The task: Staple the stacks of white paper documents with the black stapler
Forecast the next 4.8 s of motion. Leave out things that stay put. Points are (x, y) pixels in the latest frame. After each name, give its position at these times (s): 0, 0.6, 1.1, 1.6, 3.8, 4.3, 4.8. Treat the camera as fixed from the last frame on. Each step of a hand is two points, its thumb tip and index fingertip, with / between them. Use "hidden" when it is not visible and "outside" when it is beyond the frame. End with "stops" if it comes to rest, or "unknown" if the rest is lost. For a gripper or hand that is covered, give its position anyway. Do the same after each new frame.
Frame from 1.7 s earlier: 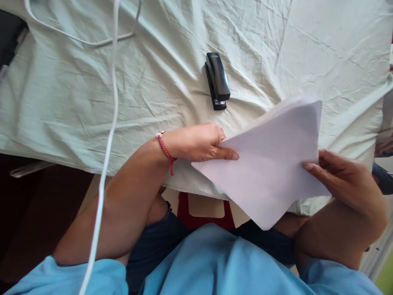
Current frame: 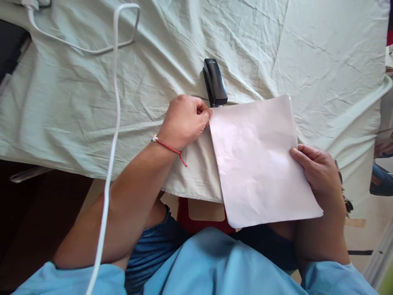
stack of white paper documents: (261, 162) (262, 165) (263, 163) (259, 159) (242, 147) (237, 156) (244, 155)
left hand: (208, 113)/(208, 123) (208, 109)/(209, 119) (209, 100)/(220, 87) (214, 111)/(226, 98) unknown
right hand: (287, 151)/(287, 154) (283, 152)/(287, 155) (284, 150)/(287, 153) (283, 152)/(282, 151) (276, 135)/(277, 134) (271, 135)/(270, 133) (275, 135)/(275, 131)

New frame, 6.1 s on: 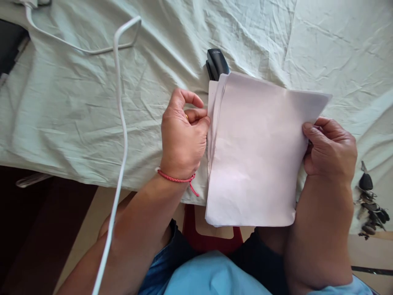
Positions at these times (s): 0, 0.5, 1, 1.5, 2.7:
stack of white paper documents: (257, 152) (256, 153) (255, 155) (256, 158) (255, 160)
left hand: (215, 116)/(201, 109) (209, 112)/(212, 108) (217, 116)/(215, 120) (214, 114)/(210, 120) (210, 105)/(205, 113)

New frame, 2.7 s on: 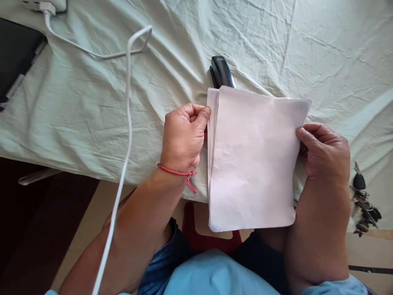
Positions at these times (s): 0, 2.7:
stack of white paper documents: (255, 160) (265, 161)
left hand: (213, 107)/(209, 114) (223, 105)/(222, 119)

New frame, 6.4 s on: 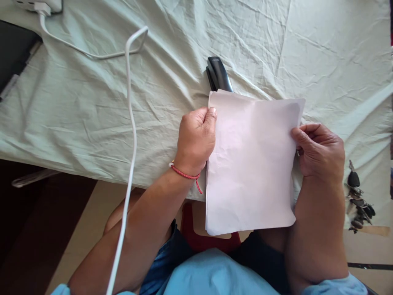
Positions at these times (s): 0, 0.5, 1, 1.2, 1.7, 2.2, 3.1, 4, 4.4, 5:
stack of white paper documents: (252, 162) (251, 163) (252, 163) (254, 163) (254, 165) (255, 163) (255, 165) (256, 168) stops
right hand: (289, 130)/(296, 131) (287, 130)/(292, 131) (290, 129)/(295, 126) (292, 127)/(299, 120) (288, 132)/(292, 131) (289, 132)/(294, 131) (289, 131)/(290, 129) (289, 134)/(290, 132) (289, 134)/(290, 132) (293, 135)/(295, 134)

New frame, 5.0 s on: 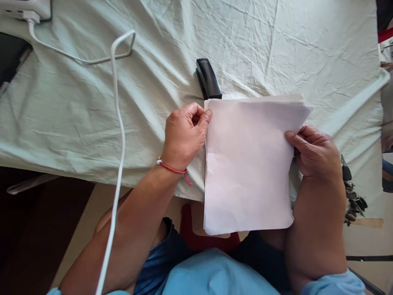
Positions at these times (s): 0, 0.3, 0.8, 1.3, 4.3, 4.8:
stack of white paper documents: (249, 166) (249, 160) (251, 159) (238, 88) hidden (314, 260)
left hand: (209, 113)/(206, 126) (236, 113)/(225, 108) (239, 121)/(234, 120) (170, 83)/(177, 77) (249, 130)/(248, 115) (270, 200)/(287, 155)
right hand: (283, 132)/(285, 131) (289, 131)/(291, 128) (292, 128)/(296, 128) (387, 138)/(323, 109) unknown

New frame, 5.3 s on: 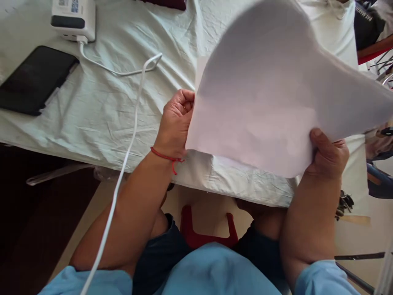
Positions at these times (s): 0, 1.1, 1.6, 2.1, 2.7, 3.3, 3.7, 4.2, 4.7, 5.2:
stack of white paper documents: (270, 102) (277, 93) (267, 131) (277, 112) (237, 178) (244, 159) (247, 159) (248, 160) (250, 161) (250, 164)
left hand: (214, 101)/(201, 103) (219, 115)/(212, 105) (216, 127)/(221, 124) (217, 119)/(208, 125) (219, 162)/(202, 167) (205, 134)/(206, 135) (206, 121)/(208, 121) (210, 115)/(211, 116) (211, 114)/(211, 117) (209, 112)/(210, 120)
right hand: (320, 124)/(324, 120) (303, 134)/(325, 121) unknown

